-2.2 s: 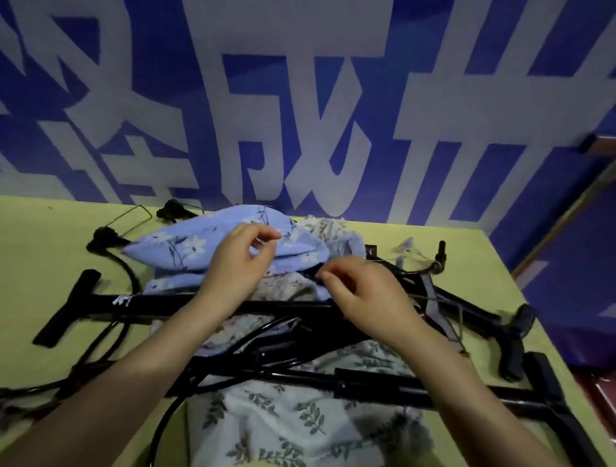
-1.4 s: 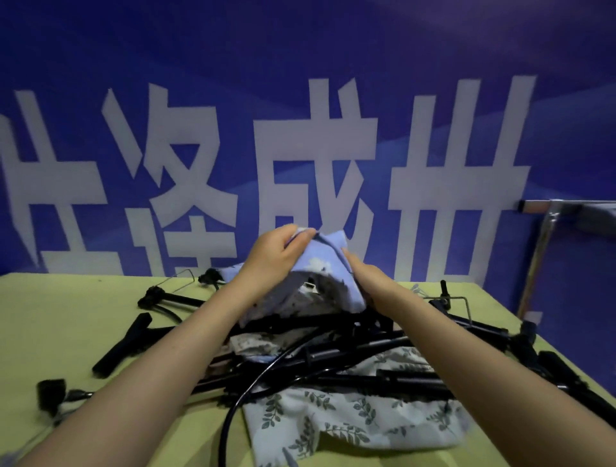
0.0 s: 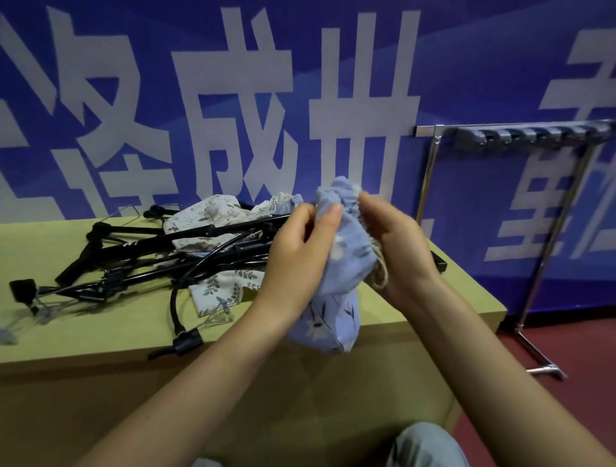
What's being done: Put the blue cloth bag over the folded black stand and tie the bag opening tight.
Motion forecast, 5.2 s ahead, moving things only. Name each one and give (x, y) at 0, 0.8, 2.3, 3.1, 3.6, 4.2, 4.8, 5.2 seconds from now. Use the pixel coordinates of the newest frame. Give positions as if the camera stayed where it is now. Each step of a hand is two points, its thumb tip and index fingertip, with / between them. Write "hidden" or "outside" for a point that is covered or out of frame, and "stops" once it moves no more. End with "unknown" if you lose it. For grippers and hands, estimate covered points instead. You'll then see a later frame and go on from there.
blue floral drawstring bag: (335, 270) (220, 351) (339, 318) (331, 324) (331, 332) (332, 334) (320, 369) (269, 396)
small metal needle: hidden hidden hidden (377, 242) (377, 242) (367, 212) (325, 292) (282, 374)
left hand: (345, 200)/(340, 222) (163, 331)/(190, 342) (306, 246)/(309, 241) (308, 247)/(317, 248) (308, 246)/(314, 252) (310, 247)/(320, 249) (299, 288)/(303, 283) (264, 314)/(281, 322)
right hand: (353, 195)/(319, 197) (245, 240)/(216, 253) (372, 237)/(372, 237) (376, 231)/(372, 233) (381, 229)/(372, 229) (375, 210)/(372, 212) (319, 306)/(317, 311) (294, 363)/(296, 371)

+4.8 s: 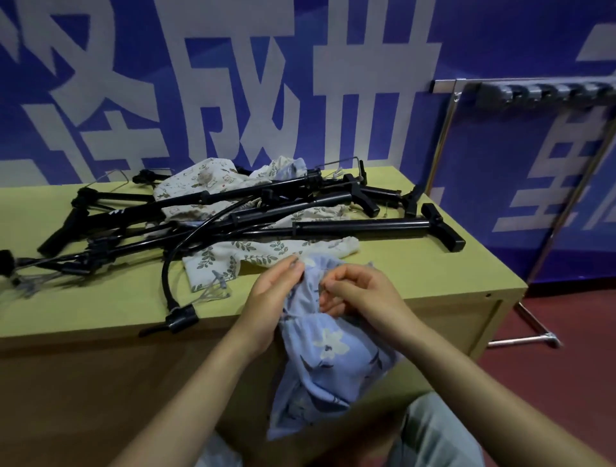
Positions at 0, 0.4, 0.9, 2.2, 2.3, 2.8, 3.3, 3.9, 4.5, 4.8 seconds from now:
blue floral drawstring bag: (325, 351) (270, 384) (259, 382) (378, 180) (372, 211) (373, 213) (376, 211) stops
black T-handle air pump (folded stand): (193, 200) (193, 200) (193, 200) (193, 200) (193, 200) (208, 199) (196, 200) (189, 172) (161, 197) (180, 176)
small metal needle: (330, 268) (284, 355) hidden hidden hidden hidden hidden hidden hidden hidden
left hand: (302, 264)/(306, 259) (264, 294)/(282, 305) (240, 307)/(245, 299) (361, 121)/(367, 129) (363, 190)/(369, 203) (212, 185)/(216, 181) (255, 188)/(254, 190) (231, 153)/(237, 156) (119, 190)/(144, 199) (128, 152)/(155, 168)
right hand: (324, 284)/(321, 290) (297, 344)/(299, 353) (289, 370)/(286, 361) (419, 135)/(424, 161) (418, 145)/(418, 163) (299, 168)/(301, 155) (372, 147)/(376, 168) (282, 114)/(291, 113) (291, 146)/(293, 146) (340, 134)/(335, 143)

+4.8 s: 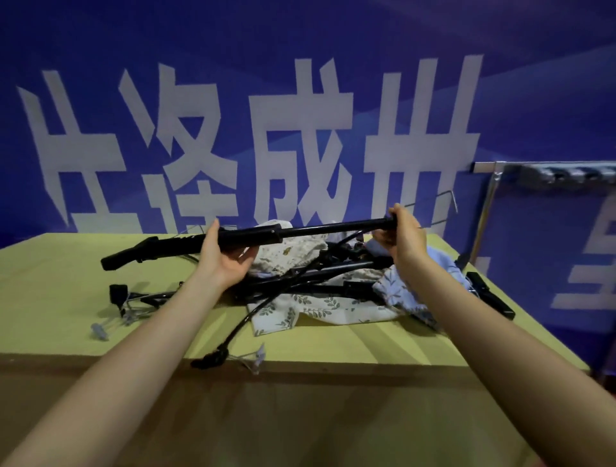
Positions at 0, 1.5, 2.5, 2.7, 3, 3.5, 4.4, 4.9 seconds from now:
black T-handle air pump (folded stand): (260, 236) (275, 237) (310, 227) (315, 221) (316, 247) (346, 262) (347, 292) (356, 292)
left hand: (227, 217)/(242, 228) (322, 229)/(330, 239) (316, 265)/(323, 286) (314, 274)/(332, 290) (290, 234)/(308, 237) (311, 208)/(325, 223) (290, 225)/(289, 259) (300, 216)/(293, 193)
right hand: (392, 209)/(387, 215) (393, 233)/(367, 245) (377, 260)/(361, 265) (381, 262)/(366, 266) (389, 269)/(379, 279) (396, 264)/(402, 249) (353, 302)/(362, 318) (358, 301)/(365, 316)

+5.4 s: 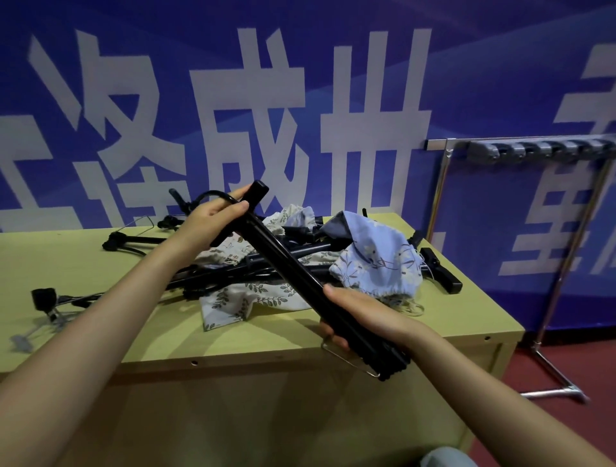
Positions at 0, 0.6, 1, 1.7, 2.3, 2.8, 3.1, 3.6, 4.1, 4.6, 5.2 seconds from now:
black T-handle air pump (folded stand): (310, 287) (323, 293) (332, 289) (332, 292) (337, 300) (342, 299) (362, 278) (385, 219) (388, 237) (429, 229) (505, 260)
left hand: (248, 203)/(257, 187) (256, 229)/(272, 228) (269, 213)/(274, 222) (273, 213)/(277, 220) (275, 221)/(282, 235) (281, 205)/(294, 234) (261, 215)/(276, 239) (309, 284)/(299, 318) (331, 274)/(350, 278) (344, 265)/(353, 276) (385, 258)/(382, 273)
right hand: (319, 287)/(322, 307) (321, 284)/(321, 304) (329, 275)/(322, 301) (332, 281)/(331, 311) (334, 289)/(337, 311) (327, 291)/(336, 302) (344, 240)/(337, 257) (376, 187)/(371, 200) (404, 202)/(389, 213) (395, 238)/(377, 239) (453, 263)/(430, 257)

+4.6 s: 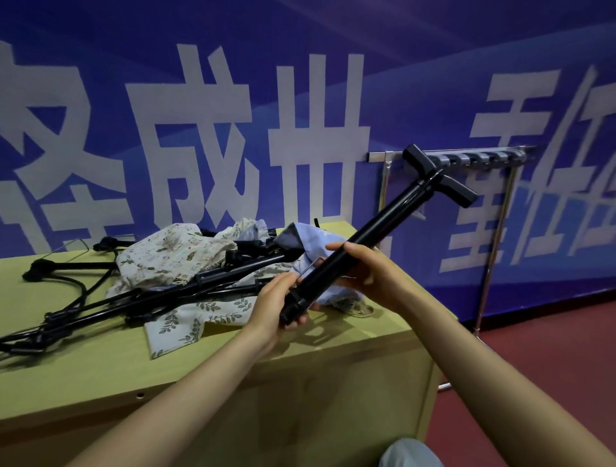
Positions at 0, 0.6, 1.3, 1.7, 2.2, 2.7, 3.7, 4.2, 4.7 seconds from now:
blue floral drawstring bag: (318, 252) (318, 252) (354, 264) (357, 264) (359, 264) (328, 247) (253, 248) (243, 242) (229, 236)
black T-handle air pump (folded stand): (371, 236) (435, 259) (491, 271) (494, 248) (468, 238) (398, 202) (301, 215) (282, 168) (292, 193)
left hand: (296, 275)/(305, 285) (334, 265)/(333, 280) (340, 253)/(344, 262) (346, 222)/(347, 237) (342, 219)/(344, 234) (307, 186)/(317, 198) (247, 198)/(252, 192) unknown
right hand: (341, 246)/(325, 248) (391, 265)/(374, 261) (442, 273)/(421, 273) (436, 239)/(427, 238) (413, 231)/(405, 236) (347, 220)/(349, 223) (273, 227)/(282, 230) (269, 154)/(270, 180) (311, 116)/(304, 135)

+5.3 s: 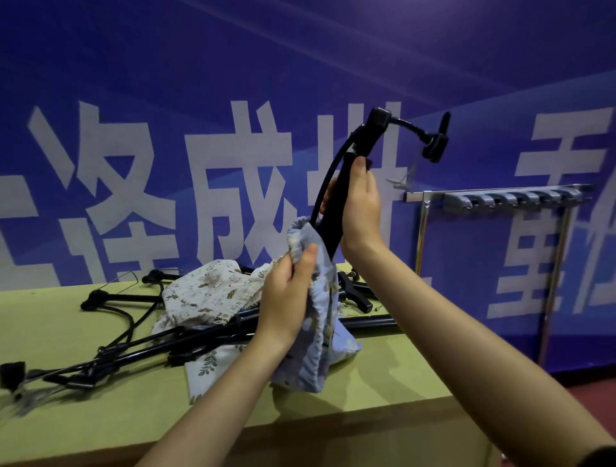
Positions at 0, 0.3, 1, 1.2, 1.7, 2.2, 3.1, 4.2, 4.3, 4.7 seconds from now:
blue floral drawstring bag: (313, 318) (306, 324) (281, 293) (264, 299) (291, 302) (305, 321) (301, 334) (310, 305) (311, 302) (308, 307)
black T-handle air pump (folded stand): (334, 217) (330, 227) (320, 206) (323, 192) (301, 234) (291, 245) (286, 262) (297, 222) (299, 222) (304, 221)
left hand: (319, 242)/(323, 263) (292, 248)/(295, 284) (263, 183)/(254, 219) (260, 197)/(282, 204) (242, 164)/(269, 158) (248, 184)/(267, 194) (246, 188)/(237, 210) (290, 177)/(297, 168) (296, 183)/(300, 169) (254, 224)/(232, 241)
right hand: (355, 160)/(339, 177) (342, 167)/(337, 172) (337, 147)/(330, 142) (368, 123)/(362, 123) (295, 201)/(293, 196) (274, 218)/(276, 204) (301, 276)/(311, 268) (301, 168)/(286, 153) (294, 173)/(287, 181) (297, 163)/(291, 181)

